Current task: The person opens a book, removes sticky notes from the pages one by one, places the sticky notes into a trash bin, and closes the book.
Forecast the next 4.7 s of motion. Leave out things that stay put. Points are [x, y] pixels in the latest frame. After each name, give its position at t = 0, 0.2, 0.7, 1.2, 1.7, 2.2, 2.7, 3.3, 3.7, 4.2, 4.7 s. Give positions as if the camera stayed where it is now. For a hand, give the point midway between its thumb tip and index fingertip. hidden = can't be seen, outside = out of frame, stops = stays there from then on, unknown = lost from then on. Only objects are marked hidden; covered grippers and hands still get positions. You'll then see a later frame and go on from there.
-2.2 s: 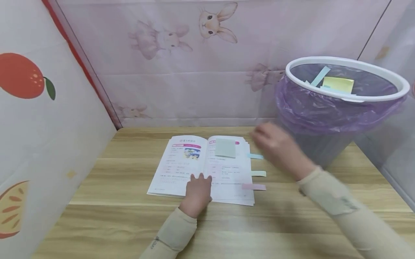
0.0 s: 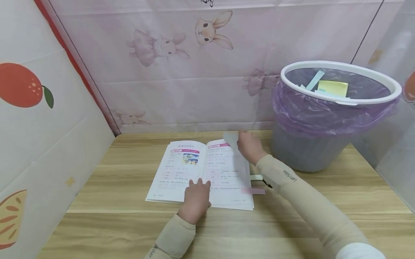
pale green square sticky note: [231, 139] [234, 138] [240, 125] [331, 61] hidden hidden hidden hidden hidden hidden hidden
pink sticky strip: [254, 191] [254, 191] [254, 191] [254, 191] [254, 191] [254, 191] [246, 189] [247, 187] [246, 184] [249, 173] [338, 72]
right hand: [238, 139] [241, 137] [247, 127] [346, 69] [331, 81] [250, 187] [248, 189] [247, 186] [246, 183] [253, 170] [343, 75]

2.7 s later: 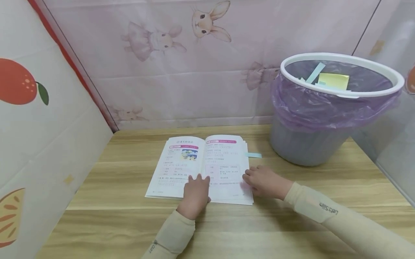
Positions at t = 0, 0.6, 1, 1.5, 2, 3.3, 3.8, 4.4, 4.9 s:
pink sticky strip: [247, 185] [247, 183] [247, 180] [249, 169] [340, 65] hidden hidden hidden hidden
left hand: [206, 190] [206, 189] [206, 189] [206, 189] [206, 189] [211, 185] [238, 206] [208, 183] [204, 190]
right hand: [248, 184] [247, 181] [246, 178] [253, 166] [345, 68] [241, 167] [239, 165] [234, 192] [238, 192]

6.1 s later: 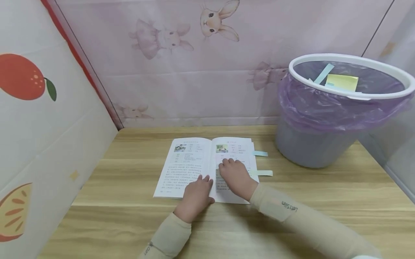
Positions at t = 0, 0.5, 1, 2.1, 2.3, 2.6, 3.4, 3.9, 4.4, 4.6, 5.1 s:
pale green square sticky note: [221, 170] [229, 166] [238, 160] [355, 55] [359, 56] hidden hidden hidden hidden hidden hidden
light green sticky strip: [263, 173] [263, 173] [263, 173] [263, 173] [263, 173] [263, 173] [254, 171] [254, 170] [255, 169] [256, 166] [324, 82]
right hand: [222, 171] [234, 165] [245, 159] [363, 63] [377, 57] [346, 72] [255, 170] [256, 168] [256, 167] [258, 163] [320, 86]

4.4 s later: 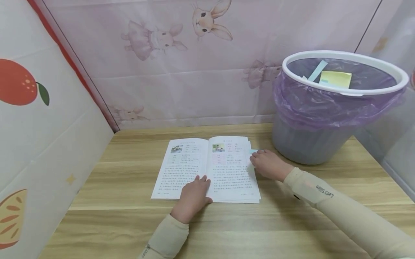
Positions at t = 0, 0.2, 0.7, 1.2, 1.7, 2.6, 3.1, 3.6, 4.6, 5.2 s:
light green sticky strip: [252, 168] [252, 165] [314, 82] [343, 76] hidden hidden hidden hidden hidden hidden
left hand: [208, 191] [208, 191] [208, 191] [207, 191] [207, 190] [207, 191] [210, 192] [248, 212] [208, 187] [209, 188]
right hand: [253, 165] [254, 162] [312, 85] [355, 66] [279, 115] [246, 144] [248, 151] [238, 164] [238, 197] [256, 154]

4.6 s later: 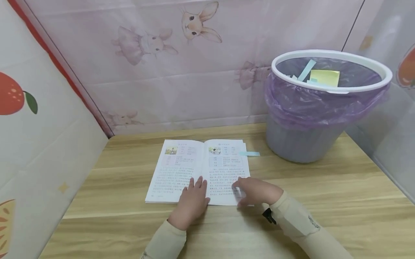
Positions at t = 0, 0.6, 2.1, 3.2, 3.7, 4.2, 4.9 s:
light blue sticky strip: [250, 154] [247, 154] [242, 146] hidden hidden hidden hidden
right hand: [233, 198] [251, 155] [243, 147] [329, 58] [232, 170] [237, 181] [234, 194]

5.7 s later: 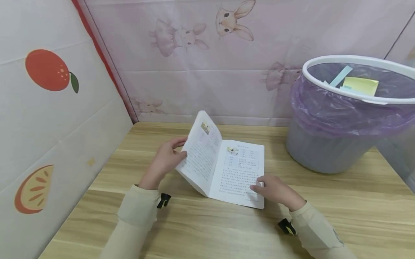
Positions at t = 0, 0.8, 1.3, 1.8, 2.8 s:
green-covered workbook: [219, 168] [230, 166] [230, 165] [232, 165] [236, 161]
left hand: [185, 145] [246, 173] [238, 188] [227, 187] [232, 182]
right hand: [251, 188] [249, 168] [249, 174] [248, 191] [251, 186]

